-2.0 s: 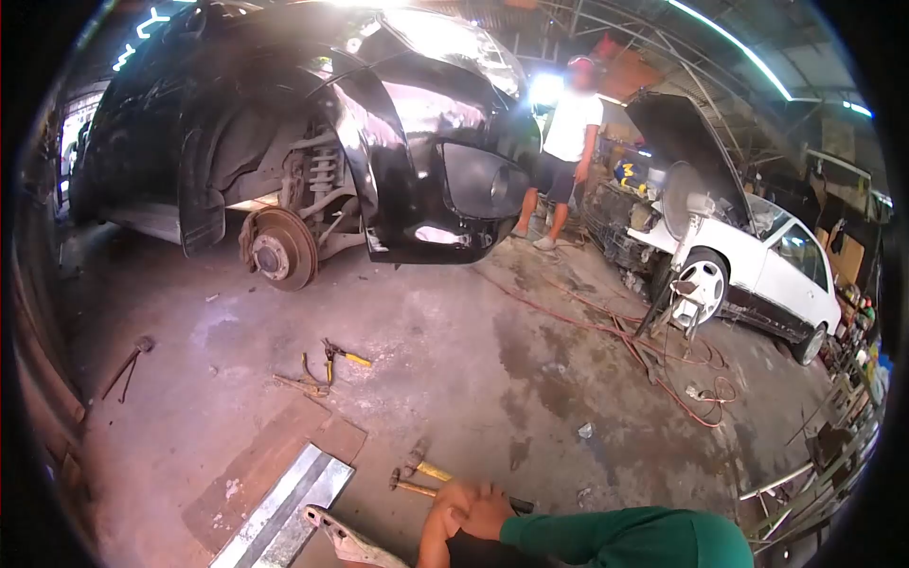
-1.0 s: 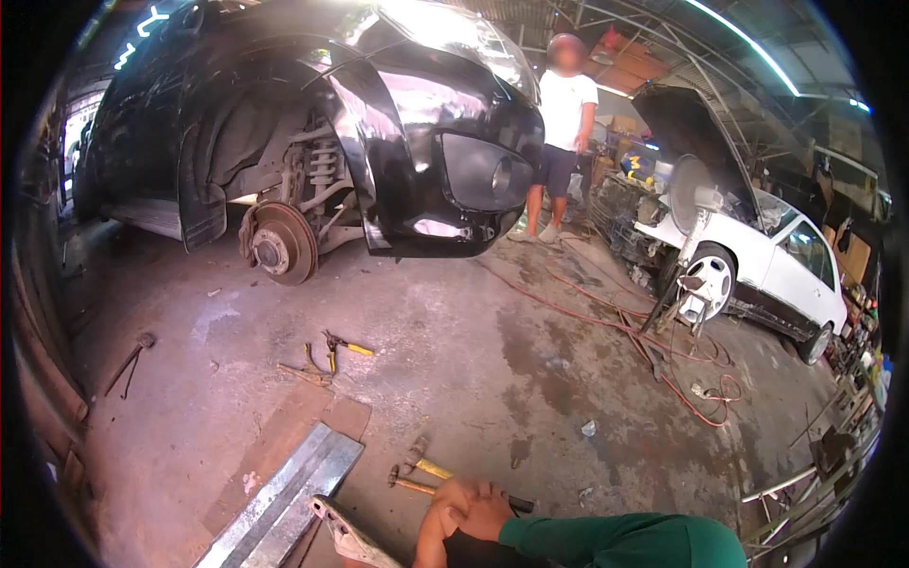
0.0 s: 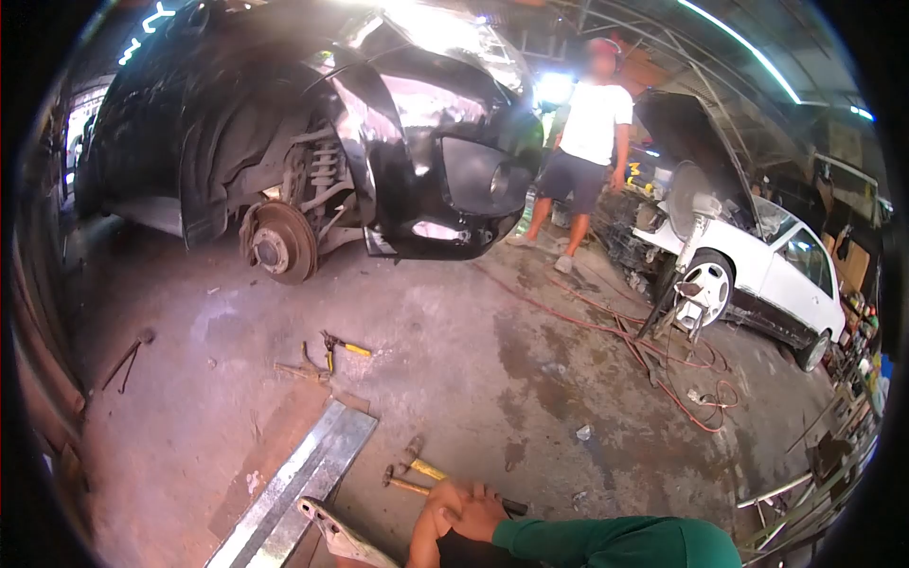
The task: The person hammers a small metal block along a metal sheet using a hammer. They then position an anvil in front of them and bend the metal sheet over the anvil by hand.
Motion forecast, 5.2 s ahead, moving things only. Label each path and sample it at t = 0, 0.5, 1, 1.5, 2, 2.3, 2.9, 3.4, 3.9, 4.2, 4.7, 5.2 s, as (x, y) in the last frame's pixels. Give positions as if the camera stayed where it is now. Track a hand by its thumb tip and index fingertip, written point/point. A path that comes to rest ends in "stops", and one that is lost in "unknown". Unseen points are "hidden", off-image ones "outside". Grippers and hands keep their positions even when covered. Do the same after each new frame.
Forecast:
long galvanized metal sheet: (291, 491) (312, 498) (309, 499) (289, 480) (314, 492) stops
yellow-handled ball-peen hammer: (440, 476) (440, 476) (440, 476) (440, 476) (440, 476) (440, 476) (440, 476) (431, 467) (384, 441) (318, 479) (271, 478) (269, 427)
small dark metal block: hidden outside outside (196, 549) outside outside (229, 563) (255, 528) (256, 508) (256, 508) (256, 510) (263, 497)
left hand: (227, 566)/(219, 566) outside outside (196, 545)/(200, 550) outside outside (226, 552)/(223, 551) (258, 531)/(253, 527) (258, 513)/(250, 514) (259, 513)/(253, 512) (260, 515)/(252, 512) (266, 503)/(258, 505)
right hand: (446, 511)/(459, 483) (444, 513)/(455, 479) (442, 511)/(447, 479) (338, 485)/(335, 495) (329, 466)/(328, 474) (334, 475)/(336, 482) (405, 474)/(415, 460) (437, 477)/(443, 473) (391, 451)/(398, 444) (327, 481)/(342, 477) (276, 475)/(279, 469) (277, 441)/(291, 445)

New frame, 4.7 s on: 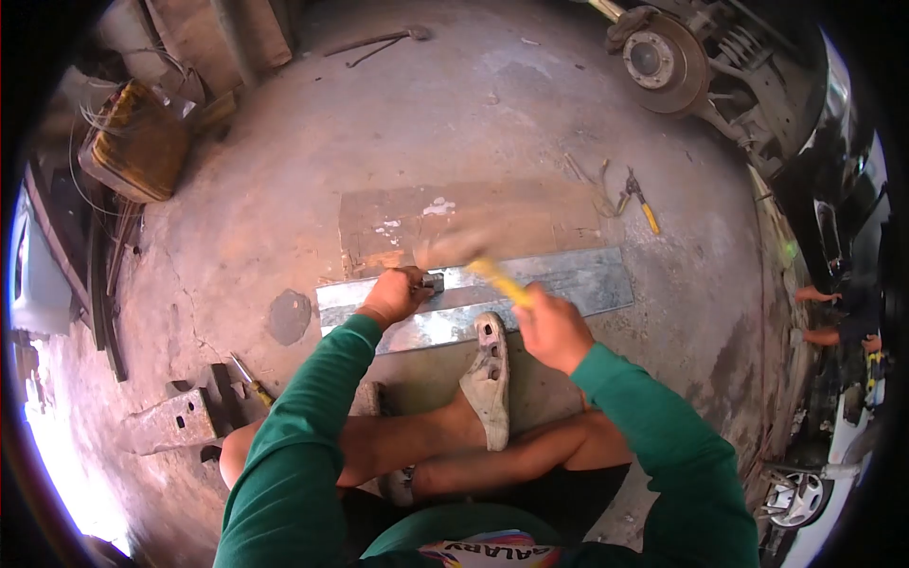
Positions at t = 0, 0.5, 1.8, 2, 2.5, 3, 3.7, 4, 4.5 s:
yellow-handled ball-peen hammer: (508, 288) (574, 237) (582, 272) (617, 257) (592, 270) (754, 224) (739, 214) (610, 278) (611, 385)
small dark metal block: (430, 284) (452, 277) (485, 273) (502, 269) (510, 268) (522, 269) (537, 266) (538, 266) (337, 294)
left hand: (431, 293)/(424, 282) (451, 286)/(438, 280) (483, 285)/(473, 276) (497, 281)/(489, 272) (505, 281)/(498, 271) (517, 277)/(508, 267) (534, 276)/(523, 266) (529, 279)/(519, 271) (339, 305)/(326, 302)
right hand: (529, 300)/(536, 293) (580, 271)/(584, 287) (585, 294)/(589, 305) (626, 278)/(625, 295) (598, 291)/(600, 300) (733, 238)/(704, 253) (721, 240)/(703, 250) (614, 301)/(616, 316) (607, 403)/(604, 419)

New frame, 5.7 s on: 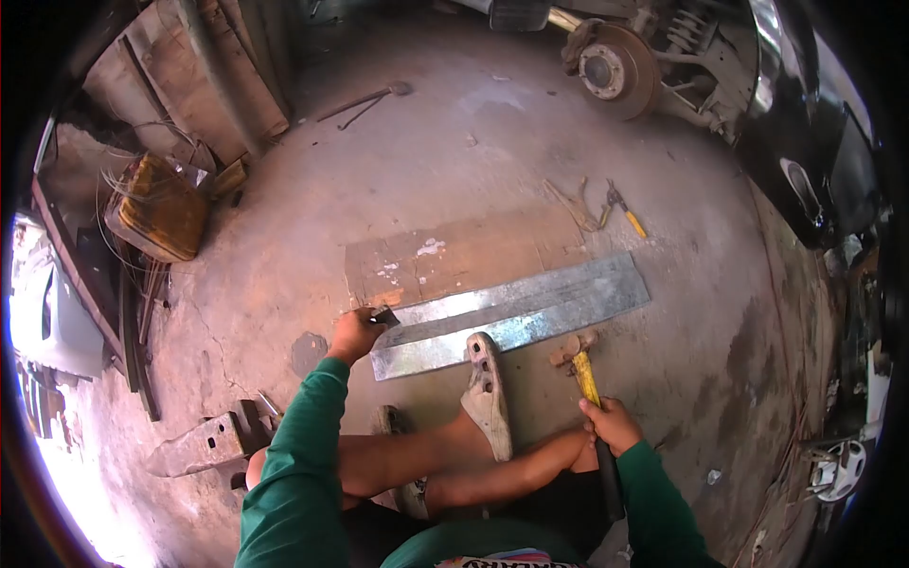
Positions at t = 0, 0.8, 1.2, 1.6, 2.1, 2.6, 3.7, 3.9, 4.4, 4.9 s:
yellow-handled ball-peen hammer: (588, 386) (576, 392) (440, 316) (383, 333) (379, 244) (447, 268) (480, 300) (501, 263) (517, 290) (539, 288)
small dark metal block: (384, 318) (370, 324) (372, 325) (374, 325) (396, 320) (418, 314) (437, 305) (447, 303) (458, 300) (473, 301)
left hand: (384, 326)/(377, 318) (361, 333)/(357, 325) (359, 334)/(356, 326) (361, 334)/(356, 326) (381, 330)/(377, 324) (407, 324)/(401, 316) (435, 314)/(425, 307) (445, 311)/(435, 303) (459, 310)/(448, 302) (476, 307)/(467, 299)
right hand: (582, 399)/(587, 414) (572, 407)/(576, 419) (456, 349)/(465, 366) (397, 348)/(415, 348) (371, 301)/(387, 307) (458, 296)/(475, 310) (489, 318)/(503, 326) (513, 284)/(524, 300) (525, 309)/(532, 323) (545, 304)/(551, 311)

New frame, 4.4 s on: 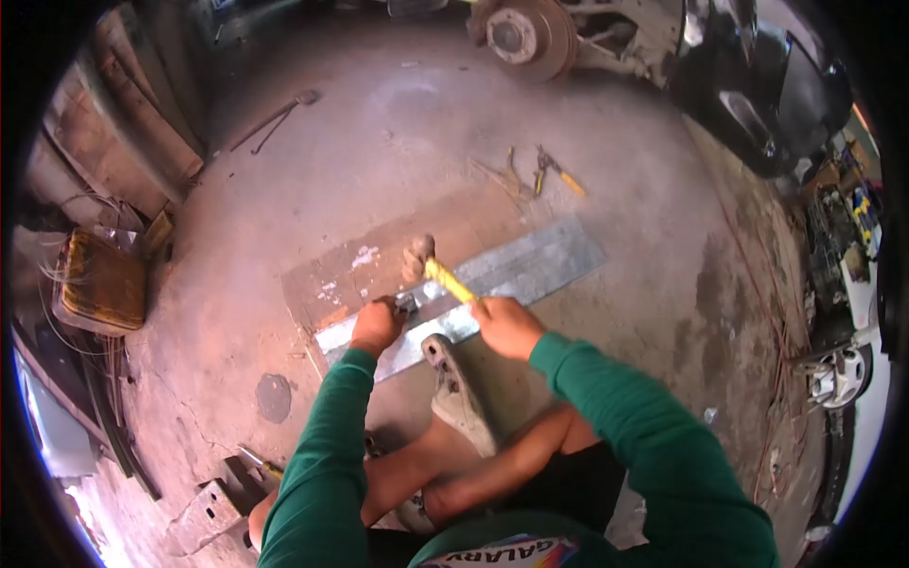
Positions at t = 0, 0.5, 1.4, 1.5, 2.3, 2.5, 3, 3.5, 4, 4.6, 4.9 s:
long galvanized metal sheet: (457, 291) (457, 291) (457, 291) (457, 291) (457, 291) (457, 291) (457, 291) (457, 291) (466, 283) (465, 277) (439, 267)
yellow-handled ball-peen hammer: (457, 288) (475, 285) (523, 237) (531, 199) (605, 349) (603, 352) (613, 387) stops
small dark metal block: (405, 304) (421, 301) (429, 288) (436, 285) (360, 380) (367, 389) (381, 407) stops
left hand: (406, 317)/(393, 311) (422, 309)/(412, 303) (437, 297)/(425, 290) (442, 293)/(429, 285) (367, 390)/(354, 385) (376, 428)/(370, 423) (387, 411)/(361, 357) (364, 373)/(364, 340) (370, 392)/(373, 328) (357, 360)/(360, 324) (327, 327)/(326, 325)
right hand: (471, 305)/(482, 317) (489, 298)/(498, 302) (545, 250)/(551, 272) (561, 223)/(565, 245) (621, 364)/(629, 356) (617, 373)/(623, 361) (585, 384)/(592, 364) (585, 383)/(590, 365) stops

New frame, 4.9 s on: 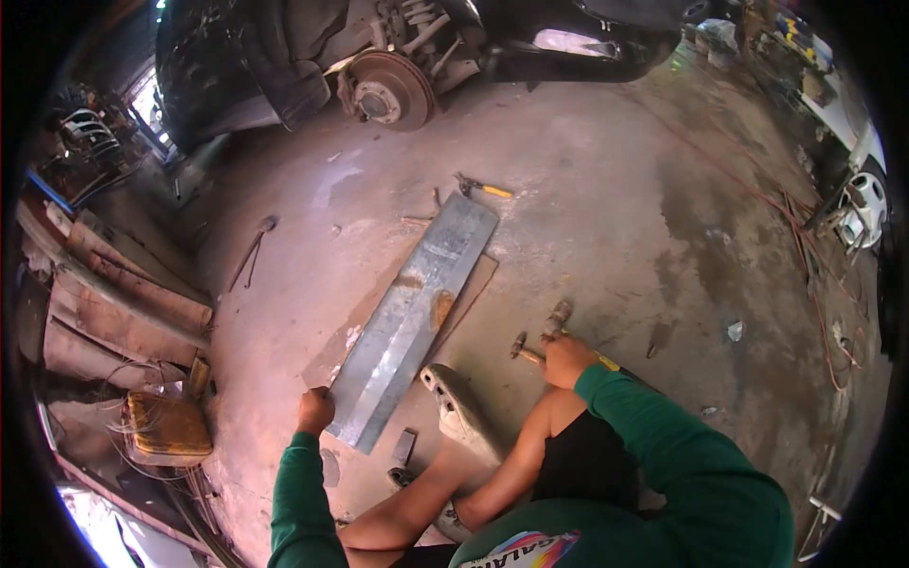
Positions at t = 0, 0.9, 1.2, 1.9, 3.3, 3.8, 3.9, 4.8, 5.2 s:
long galvanized metal sheet: (412, 318) (422, 365) (411, 366) (417, 328) (431, 327) (432, 328) (434, 329) (427, 328) (432, 315)
left hand: (329, 398)/(330, 397) (376, 451)/(369, 465) (350, 450)/(339, 463) (322, 374)/(315, 385) (382, 433)/(346, 429) (382, 434)/(353, 431) (379, 431)/(356, 434) (353, 429)/(346, 431) (381, 423)/(348, 409)
right hand: (545, 360)/(549, 346) (437, 400)/(428, 399) (418, 412)/(409, 410) (388, 379)/(388, 386) (460, 297)/(471, 300) (444, 312)/(453, 316) (439, 316)/(450, 321) (446, 318)/(453, 324) (436, 332)/(450, 326)

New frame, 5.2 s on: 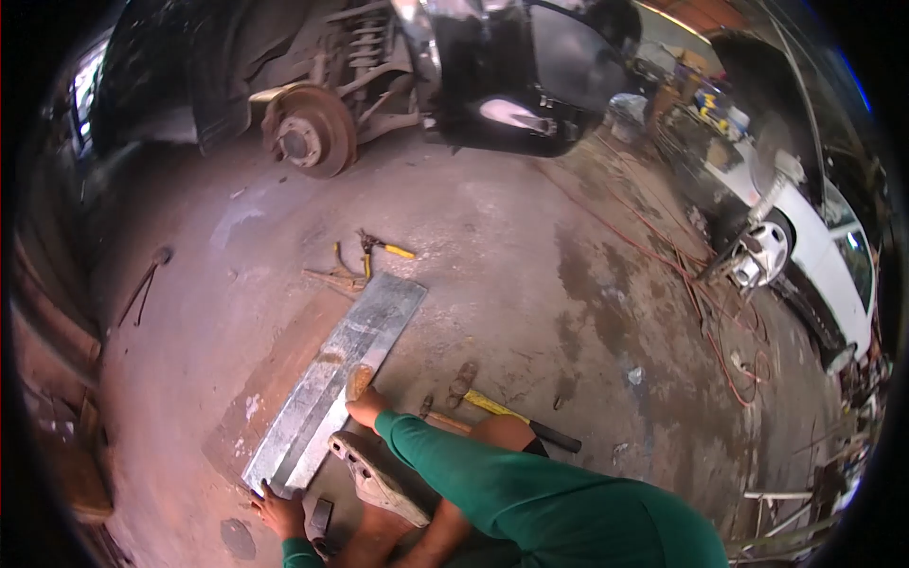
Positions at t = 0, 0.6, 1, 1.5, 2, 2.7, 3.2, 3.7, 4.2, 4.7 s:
yellow-handled ball-peen hammer: (503, 412) (503, 412) (510, 412) (509, 404) (483, 398) (387, 457) (338, 474) (207, 486) (288, 486) (221, 415)
small dark metal block: (321, 517) hidden hidden hidden (322, 527) (321, 509) (247, 498) (250, 502) (251, 496) (258, 487)
left hand: (299, 497)/(260, 483) (339, 505)/(317, 495) (338, 512)/(309, 503) (346, 527)/(324, 514) (317, 529)/(297, 509) (329, 512)/(317, 503) (253, 503)/(249, 497) (255, 506)/(250, 500) (258, 501)/(253, 497) (263, 492)/(258, 489)
right hand: (347, 400)/(359, 393) (523, 416)/(529, 399) (532, 420)/(528, 412) (537, 413)/(536, 400) (508, 411)/(511, 391) (411, 490)/(421, 489) (362, 510)/(365, 510) (234, 536)/(222, 515) (305, 506)/(309, 494) (239, 498)/(236, 479)

